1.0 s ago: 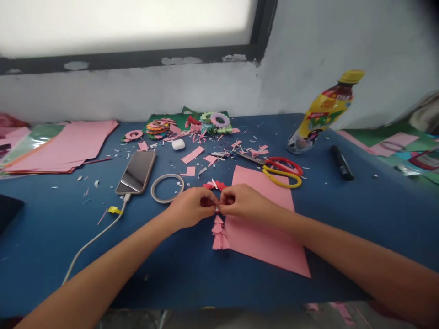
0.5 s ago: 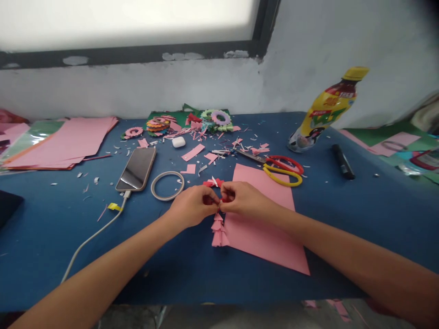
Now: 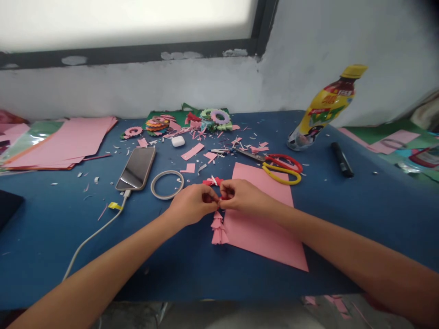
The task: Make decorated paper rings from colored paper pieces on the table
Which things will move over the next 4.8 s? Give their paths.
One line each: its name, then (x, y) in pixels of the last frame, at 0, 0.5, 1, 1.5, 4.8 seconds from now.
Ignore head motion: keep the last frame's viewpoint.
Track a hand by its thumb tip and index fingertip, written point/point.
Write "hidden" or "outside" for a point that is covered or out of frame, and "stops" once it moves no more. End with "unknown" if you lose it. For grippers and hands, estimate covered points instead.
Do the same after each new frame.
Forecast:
left hand: (216, 204)/(217, 204) (216, 205)/(217, 205) (214, 200)/(217, 202) (203, 183)/(205, 184) unknown
right hand: (222, 204)/(227, 199) (222, 206)/(228, 201) (222, 200)/(228, 198) (223, 182)/(227, 182) (238, 136)/(228, 138)

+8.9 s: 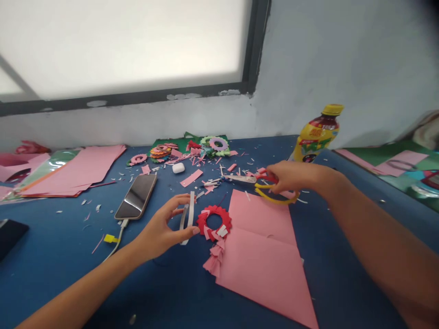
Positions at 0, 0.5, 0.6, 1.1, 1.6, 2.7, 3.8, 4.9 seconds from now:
white tape roll: (187, 219) (182, 213) (181, 213) (183, 213) (183, 213) (183, 212) hidden (173, 212)
red and yellow scissors: (264, 185) (251, 176) (247, 185) (234, 199) (230, 202) (229, 201) (259, 174) (259, 174)
left hand: (197, 226)/(196, 201) (191, 219)/(188, 194) (191, 218)/(187, 193) (191, 220)/(187, 193) (192, 225)/(187, 194) (192, 224)/(185, 191) (195, 203)/(200, 181) (218, 194)/(215, 198)
right hand: (275, 188)/(274, 184) (246, 181)/(244, 170) (242, 192)/(242, 183) (233, 203)/(237, 203) (230, 206)/(234, 205) (228, 203)/(230, 200) (208, 208)/(205, 202) (222, 196)/(217, 198)

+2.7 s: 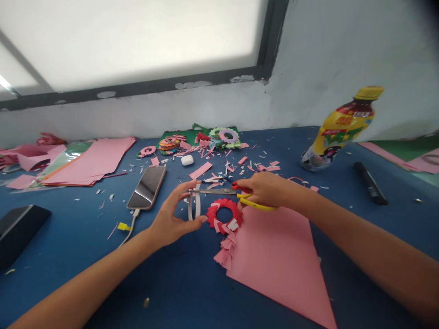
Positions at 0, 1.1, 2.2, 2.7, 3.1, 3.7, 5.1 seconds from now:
white tape roll: (194, 205) hidden (183, 203) stops
red and yellow scissors: (241, 195) (273, 168) stops
left hand: (202, 216)/(196, 183) (206, 195)/(211, 173) (230, 187)/(226, 191) (228, 186)/(223, 193) (224, 186)/(229, 187) (231, 189)/(231, 193) (222, 191)/(226, 192)
right hand: (239, 197)/(241, 194) (220, 202)/(216, 195) (234, 190)/(228, 191) (232, 188)/(226, 179) (237, 179)/(236, 181) (246, 210)/(239, 210) (235, 204)/(232, 206)

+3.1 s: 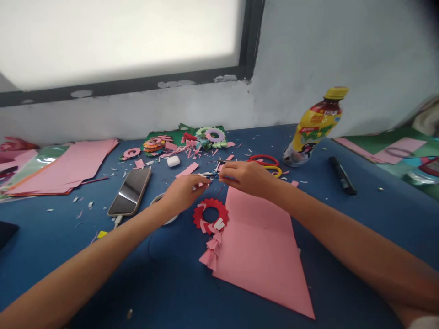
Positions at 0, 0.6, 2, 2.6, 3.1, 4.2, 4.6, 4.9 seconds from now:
left hand: (209, 187)/(214, 187) (217, 189)/(217, 193) (207, 192)/(211, 193) (207, 193)/(210, 195) (206, 201)/(211, 202) (203, 204)/(208, 197) (204, 204)/(209, 198) (204, 203)/(202, 201)
right hand: (222, 179)/(221, 181) (230, 210)/(225, 210) (219, 204)/(218, 206) (219, 221)/(209, 208) (220, 223)/(210, 207) (220, 228)/(208, 206) stops

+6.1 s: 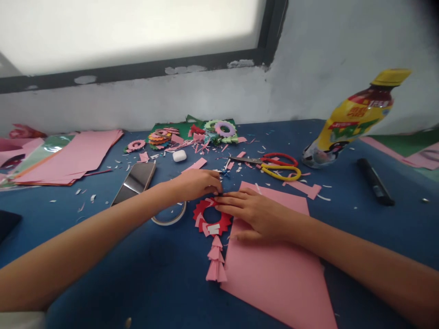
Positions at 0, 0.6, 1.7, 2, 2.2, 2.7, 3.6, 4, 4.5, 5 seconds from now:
left hand: (216, 189)/(219, 196) (221, 187)/(223, 196) (209, 199)/(210, 200) (211, 197)/(213, 199) (212, 197)/(215, 201) (212, 201)/(213, 201) (210, 208)/(210, 204) (210, 207)/(210, 207) (211, 203)/(213, 206) (211, 204)/(215, 201)
right hand: (232, 236)/(214, 208) (233, 235)/(214, 208) (223, 234)/(212, 206) (223, 234)/(211, 205) (222, 232)/(212, 205) (226, 228)/(212, 205) stops

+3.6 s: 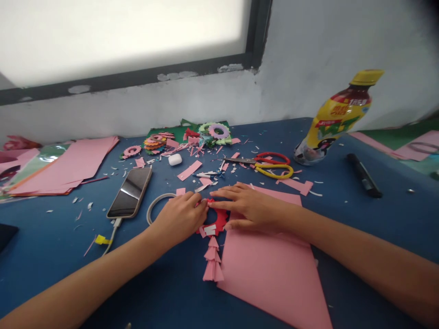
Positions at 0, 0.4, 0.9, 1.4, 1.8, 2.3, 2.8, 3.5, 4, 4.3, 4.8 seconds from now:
left hand: (206, 210)/(206, 206) (206, 208)/(206, 208) (206, 205)/(209, 208) (206, 206)/(211, 203) (202, 199)/(204, 197) (201, 195)/(204, 199) (206, 200)/(204, 201) (206, 204)/(204, 208) (208, 204)/(206, 204) (208, 205)/(207, 205) (209, 214)/(208, 211)

